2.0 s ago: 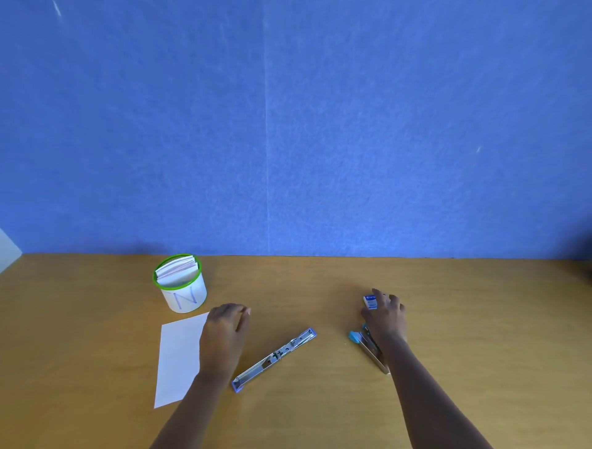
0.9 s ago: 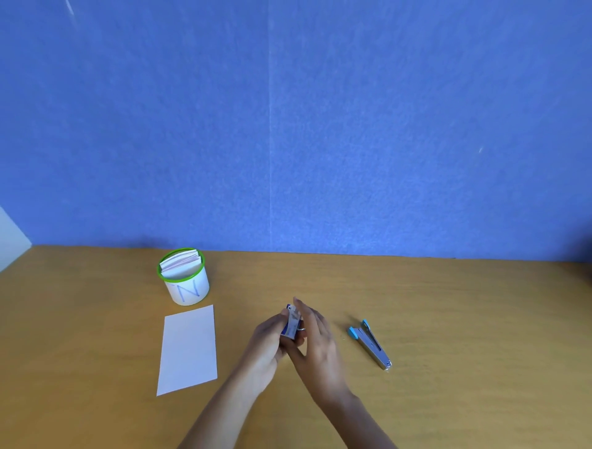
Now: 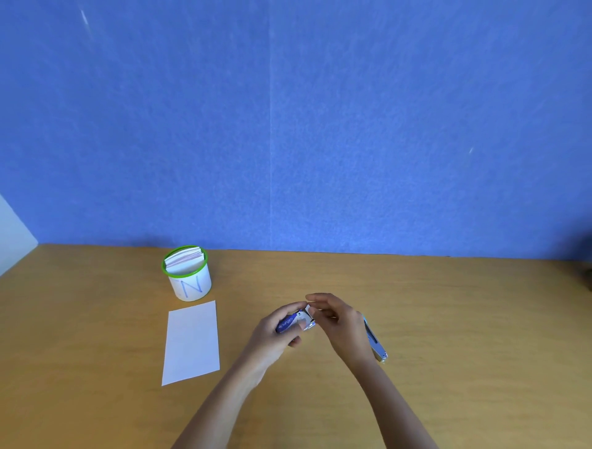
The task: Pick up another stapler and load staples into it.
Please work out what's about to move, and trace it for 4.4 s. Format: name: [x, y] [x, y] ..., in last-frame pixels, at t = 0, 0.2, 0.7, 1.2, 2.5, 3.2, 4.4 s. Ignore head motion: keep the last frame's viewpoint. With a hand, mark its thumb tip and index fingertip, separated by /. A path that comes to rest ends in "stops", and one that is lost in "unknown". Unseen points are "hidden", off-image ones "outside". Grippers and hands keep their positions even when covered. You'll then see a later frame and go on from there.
small blue and white staple box: [295, 320] [291, 324] [288, 320] [286, 322] [288, 322] [292, 324] [365, 291]
metal stapler with periwinkle-blue tip: [239, 365] [239, 365] [239, 365] [239, 365] [239, 365] [239, 365] [277, 338]
left hand: [305, 322]/[308, 305] [311, 330]/[306, 306] [307, 325]/[302, 303] [307, 325]/[302, 305] [311, 326]/[305, 304] [310, 328]/[303, 310] [288, 338]/[289, 315]
right hand: [311, 310]/[307, 299] [307, 314]/[303, 303] [323, 303]/[315, 296] [305, 313]/[304, 311] [303, 314]/[297, 312] [309, 313]/[302, 314] [372, 288]/[373, 289]

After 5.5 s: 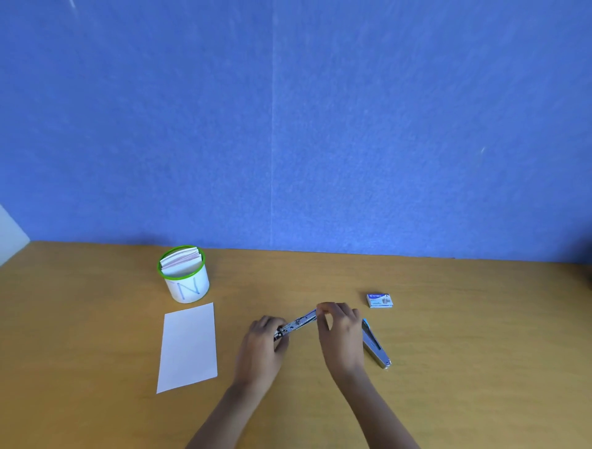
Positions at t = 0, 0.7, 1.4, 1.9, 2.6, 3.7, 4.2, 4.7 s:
left hand: [286, 333]/[287, 323] [295, 335]/[296, 326] [294, 330]/[296, 330] [300, 326]/[292, 328] [301, 329]/[294, 332] [303, 330]/[294, 329] stops
right hand: [323, 313]/[319, 309] [319, 314]/[314, 311] [299, 324]/[298, 325] [340, 310]/[339, 300] [331, 305]/[329, 303] [324, 311]/[320, 302] [322, 318]/[313, 310] [321, 317]/[310, 311]

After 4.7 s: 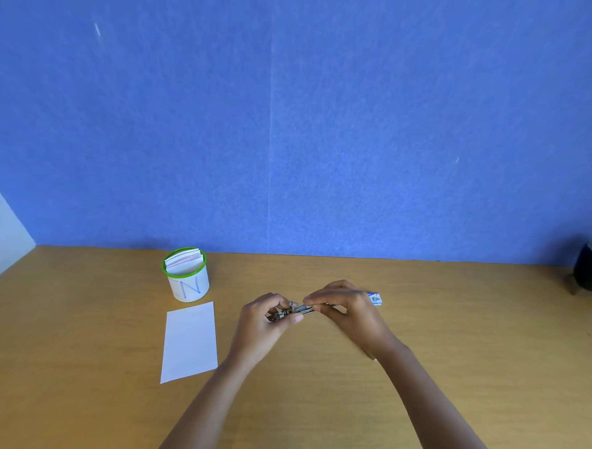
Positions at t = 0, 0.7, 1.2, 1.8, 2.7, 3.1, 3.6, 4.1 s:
metal stapler with periwinkle-blue tip: [281, 314] [283, 313] [287, 314] [281, 306] [299, 310] [307, 311] [312, 308] [309, 306]
left hand: [301, 316]/[292, 314] [288, 309]/[286, 308] [293, 307]/[288, 309] [287, 312]/[285, 305] [293, 313]/[294, 303] [281, 320]/[299, 309] [302, 314]/[307, 315] [298, 310]/[301, 314]
right hand: [315, 305]/[304, 300] [313, 300]/[305, 292] [304, 310]/[303, 308] [301, 302]/[299, 294] [313, 294]/[324, 284] [323, 294]/[336, 282] [317, 308]/[320, 285] [314, 295]/[307, 288]

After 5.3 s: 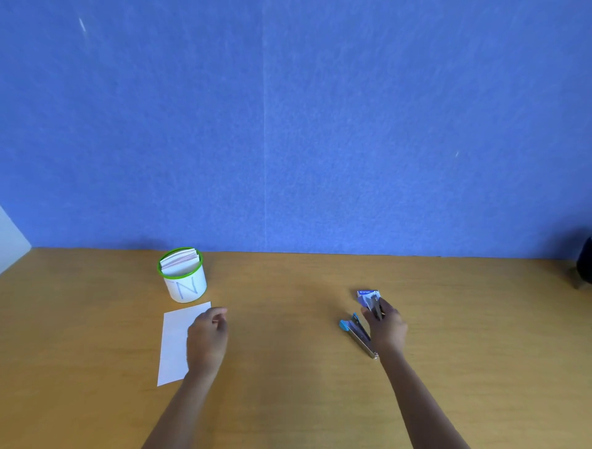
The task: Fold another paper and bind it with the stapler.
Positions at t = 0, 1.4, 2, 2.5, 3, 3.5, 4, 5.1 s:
metal stapler with periwinkle-blue tip: [375, 307] [382, 321] [392, 334] stops
white sheet of paper: [183, 343] [203, 335] [280, 292] [305, 293] [346, 267] [372, 260] [360, 260] [350, 265]
left hand: [219, 318]/[226, 312] [201, 330]/[184, 329] [275, 293]/[286, 288] [279, 282]/[275, 259] [317, 278]/[322, 260] [323, 263]/[337, 249] [316, 252]/[335, 250] [313, 252]/[323, 251]
right hand: [367, 309]/[372, 312] [374, 321]/[387, 303] [298, 303]/[289, 296] [333, 305]/[333, 270] [318, 300]/[325, 261] [335, 295]/[334, 255] [356, 254]/[354, 238] [349, 250]/[336, 250]

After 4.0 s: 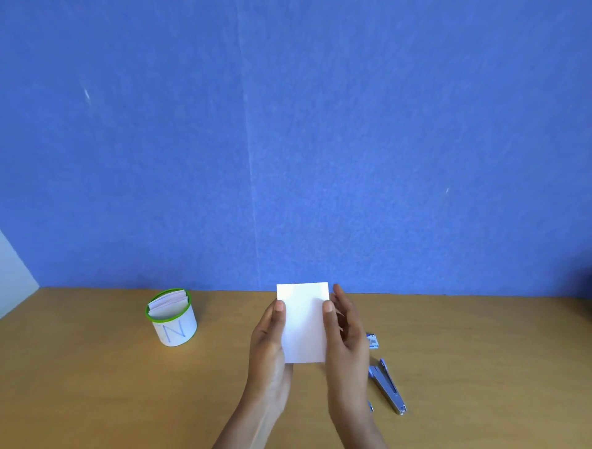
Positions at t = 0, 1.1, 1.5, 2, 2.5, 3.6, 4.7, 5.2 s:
white sheet of paper: [303, 322] [304, 323] [302, 327] [305, 329] [299, 336] [300, 321] [296, 329] [301, 322]
left hand: [285, 302]/[307, 298] [286, 300]/[298, 299] [282, 307]/[285, 297] [284, 307]/[286, 299] [282, 306]/[284, 295] [299, 281]/[302, 281] [290, 284]/[299, 290] [296, 289]/[299, 290]
right hand: [327, 304]/[328, 286] [324, 298]/[311, 298] [320, 303]/[310, 302] [320, 301]/[316, 303] [320, 304]/[314, 304] [310, 310]/[308, 310] [303, 305]/[298, 306] [302, 297]/[303, 294]

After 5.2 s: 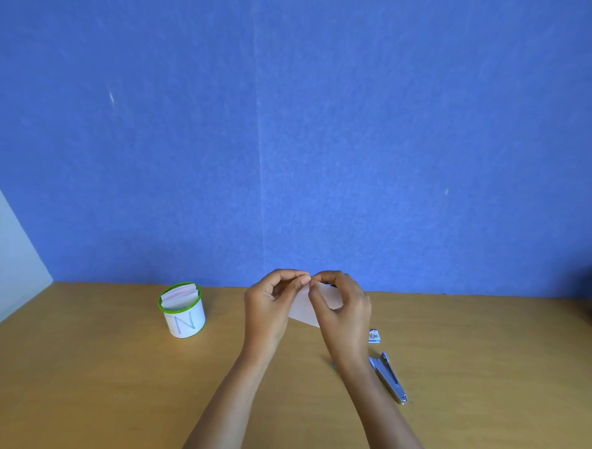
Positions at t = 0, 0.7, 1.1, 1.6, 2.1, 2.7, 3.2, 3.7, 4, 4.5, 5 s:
metal stapler with periwinkle-blue tip: [388, 379] [388, 379] [388, 379] [388, 379] [388, 379] [388, 379] [383, 371] [323, 345] [313, 330] [317, 330] [324, 326]
white sheet of paper: [311, 304] [296, 300] [310, 301] [305, 295] [306, 291] [301, 289] [298, 289] [300, 286] [299, 281] [311, 284] [323, 295]
left hand: [305, 277]/[308, 277] [288, 265]/[292, 265] [298, 273]/[297, 261] [283, 281]/[288, 271] [288, 290]/[291, 290] [290, 293]/[292, 291] [285, 292]/[288, 292] [287, 289]/[289, 291] [288, 290]/[291, 289] [294, 288]/[298, 288] [307, 300]/[308, 291]
right hand: [311, 283]/[311, 282] [342, 280]/[340, 274] [325, 279]/[322, 273] [323, 298]/[322, 293] [324, 301]/[325, 300] [359, 314]/[360, 309] [386, 377]/[390, 355] [319, 336]/[311, 330] [308, 320]/[302, 312] [314, 312]/[306, 310] [320, 298]/[313, 295]

